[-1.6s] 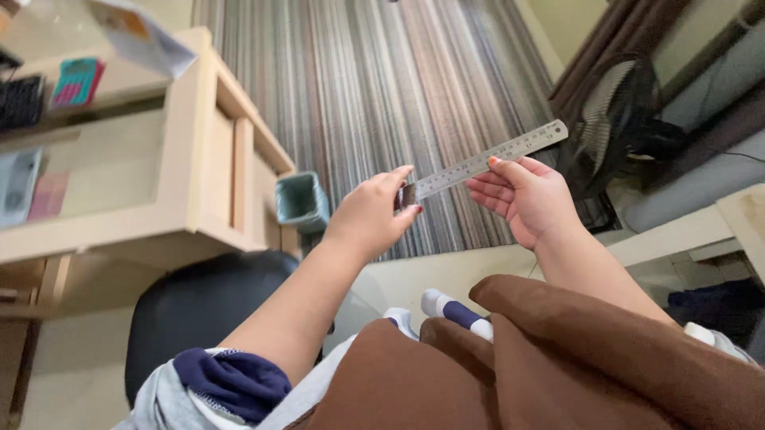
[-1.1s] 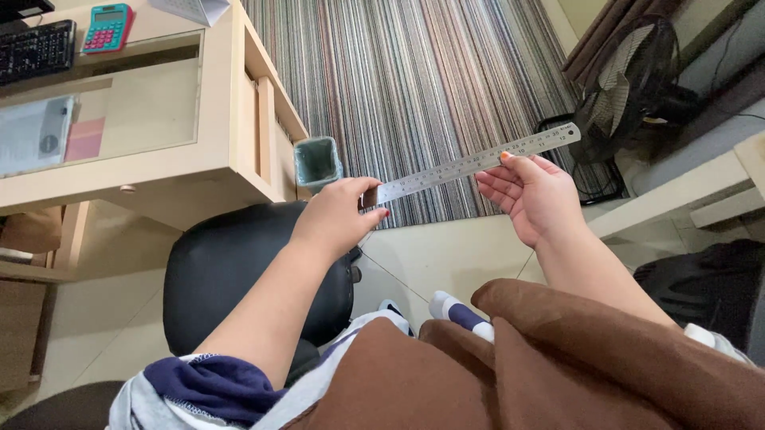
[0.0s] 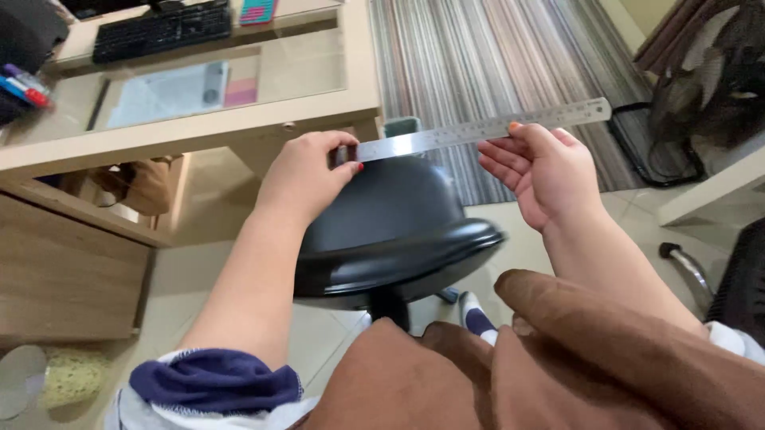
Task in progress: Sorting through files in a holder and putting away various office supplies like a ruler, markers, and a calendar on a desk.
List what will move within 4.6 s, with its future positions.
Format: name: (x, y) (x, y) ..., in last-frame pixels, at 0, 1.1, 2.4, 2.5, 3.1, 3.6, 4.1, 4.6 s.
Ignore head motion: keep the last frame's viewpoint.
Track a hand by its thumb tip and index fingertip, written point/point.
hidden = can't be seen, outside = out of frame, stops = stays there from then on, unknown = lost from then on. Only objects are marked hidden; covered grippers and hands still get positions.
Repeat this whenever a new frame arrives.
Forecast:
steel ruler: (471, 131) (72, 113) outside outside outside outside (31, 131) (55, 137)
wooden sliding desk drawer: (177, 93) (177, 93) (177, 93) (177, 93) (185, 111) (176, 123) (190, 166) (183, 169)
left hand: (355, 165)/(352, 143) (143, 150)/(146, 135) (110, 170)/(122, 167) (104, 170)/(119, 168) (74, 160)/(108, 157) (56, 166)/(115, 172) (79, 185)/(118, 197) (81, 188)/(113, 199)
right hand: (524, 123)/(516, 127) (251, 129)/(254, 136) (150, 131)/(149, 135) (146, 136)/(145, 139) (137, 152)/(137, 158) (148, 162)/(148, 167) (162, 166)/(160, 172) (173, 165)/(175, 171)

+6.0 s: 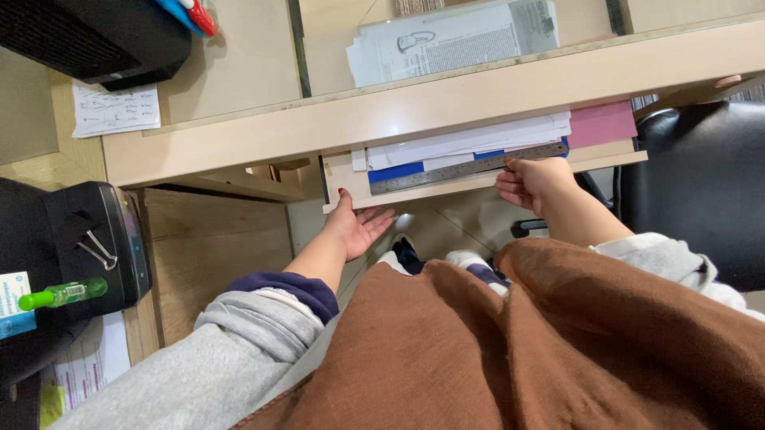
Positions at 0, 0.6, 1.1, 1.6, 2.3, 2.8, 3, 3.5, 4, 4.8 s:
steel ruler: (469, 168) (466, 159) (458, 141) (458, 141) hidden hidden hidden hidden hidden hidden
wooden sliding desk drawer: (476, 143) (476, 144) (472, 141) (465, 80) (460, 9) stops
blue highlighter: (179, 14) (179, 14) (179, 14) (179, 14) (179, 14) (179, 14) (179, 14) (179, 14) outside (234, 13)
red correction fluid bottle with white cap: (200, 18) (200, 18) (200, 18) (200, 18) (200, 18) (200, 18) (200, 18) (200, 18) (201, 14) (269, 29)
left hand: (341, 189)/(373, 197) (373, 189)/(388, 208) (372, 189)/(386, 207) (376, 168)/(382, 171) (380, 149)/(382, 159) (261, 27)/(254, 32) (236, 28)/(214, 36) (221, 31)/(217, 36) (204, 5)/(185, 10) (252, 12)/outside
right hand: (511, 161)/(505, 169) (515, 155)/(506, 160) (524, 160)/(523, 173) (518, 125)/(507, 139) (520, 86)/(508, 106) (472, 18)/(465, 29) outside outside outside outside

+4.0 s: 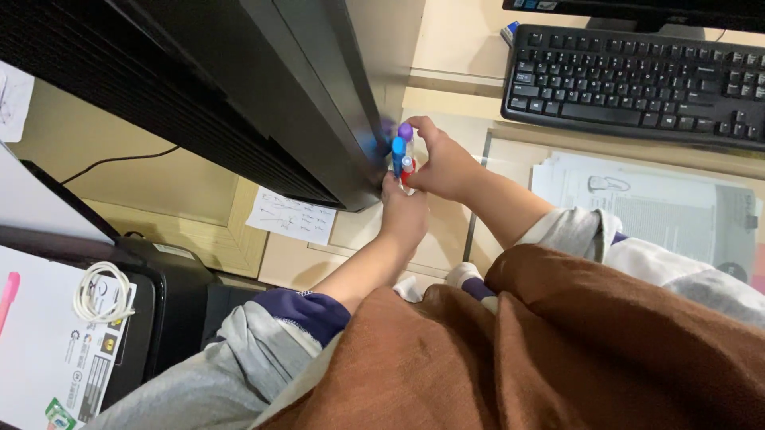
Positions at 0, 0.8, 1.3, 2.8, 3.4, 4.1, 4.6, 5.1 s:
blue highlighter: (398, 155) (441, 189) (488, 214) outside outside outside outside outside
clear glue bottle with purple cap: (406, 141) (448, 176) (510, 207) outside outside outside outside outside
red correction fluid bottle with white cap: (408, 173) (465, 212) (503, 237) outside outside outside outside outside
left hand: (422, 182)/(397, 168) (462, 202)/(449, 168) (521, 235)/(508, 218) outside outside outside outside outside
right hand: (408, 181)/(409, 124) (454, 189)/(455, 166) (530, 221)/(516, 209) outside outside outside unknown

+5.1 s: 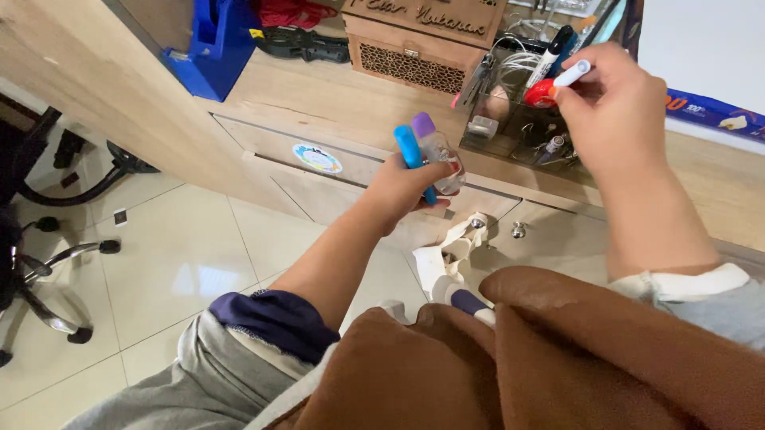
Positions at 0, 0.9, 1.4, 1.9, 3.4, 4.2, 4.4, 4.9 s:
blue highlighter: (415, 162) (408, 159) (420, 162) (431, 158) (453, 152) (440, 142) (431, 138) (342, 218)
clear glue bottle with purple cap: (439, 154) (432, 149) (445, 153) (453, 151) (475, 143) (465, 138) (463, 135) (383, 196)
red correction fluid bottle with white cap: (547, 90) (555, 81) (594, 97) (512, 125) (558, 116) stops
left hand: (452, 166)/(444, 158) (443, 161)/(436, 153) (457, 168)/(451, 165) (467, 166)/(459, 167) (488, 161)/(479, 167) (479, 153)/(470, 154) (469, 153)/(463, 143) (379, 222)/(379, 207)
right hand: (564, 89)/(570, 71) (577, 70)/(585, 56) (612, 86)/(628, 79) (514, 110)/(533, 110) (582, 100)/(582, 81) (549, 94)/(552, 76) (482, 125)/(483, 101) (381, 207)/(379, 184)

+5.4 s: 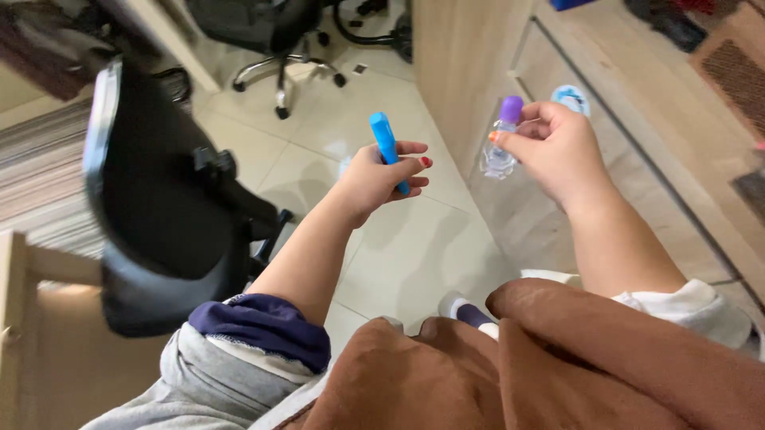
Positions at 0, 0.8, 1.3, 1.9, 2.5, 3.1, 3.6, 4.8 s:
blue highlighter: (388, 152) (98, 236) (57, 229) (304, 199) (615, 163) outside (623, 15) outside
clear glue bottle with purple cap: (502, 139) (276, 204) (320, 205) (564, 173) outside (701, 108) outside outside
left hand: (418, 161)/(420, 150) (127, 235)/(141, 222) (96, 226)/(105, 210) (326, 188)/(327, 184) (637, 167)/(639, 155) outside (640, 16)/(646, 8) outside
right hand: (496, 138)/(506, 123) (263, 199)/(274, 182) (310, 200)/(322, 184) (560, 168)/(569, 149) outside (696, 100)/(712, 82) outside outside

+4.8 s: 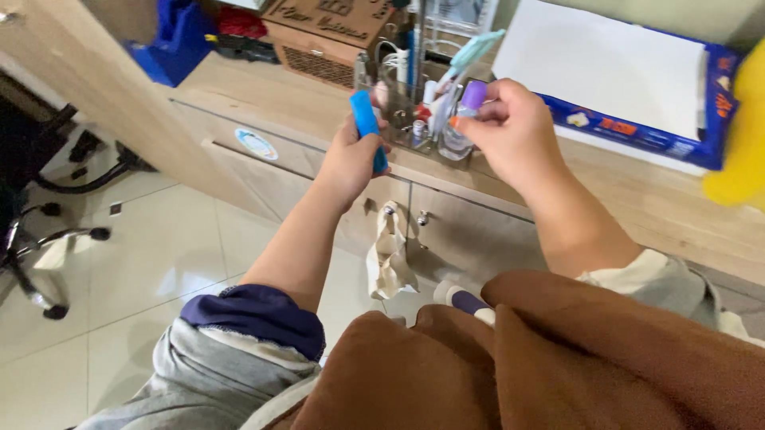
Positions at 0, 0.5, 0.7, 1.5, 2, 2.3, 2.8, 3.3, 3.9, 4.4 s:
blue highlighter: (369, 130) (340, 122) (347, 116) (365, 111) (350, 106) (331, 109) (321, 108) (398, 54) (404, 73) (398, 83)
clear glue bottle with purple cap: (463, 121) (379, 88) (379, 93) (433, 38) (376, 68) (349, 92) (339, 127) (271, 136) (188, 214) (268, 197)
left hand: (378, 138)/(382, 121) (348, 131)/(353, 122) (353, 128)/(360, 120) (371, 125)/(376, 116) (364, 115)/(364, 107) (359, 116)/(340, 94) (350, 143)/(338, 124) (282, 143)/(275, 133) (205, 213)/(190, 208) (285, 200)/(268, 192)
right hand: (458, 124)/(472, 105) (374, 83)/(390, 51) (367, 91)/(393, 66) (421, 39)/(443, 6) (370, 55)/(384, 35) (334, 85)/(348, 74) (308, 100)/(318, 88) (397, 49)/(398, 26) (399, 65)/(409, 59) (398, 75)/(398, 58)

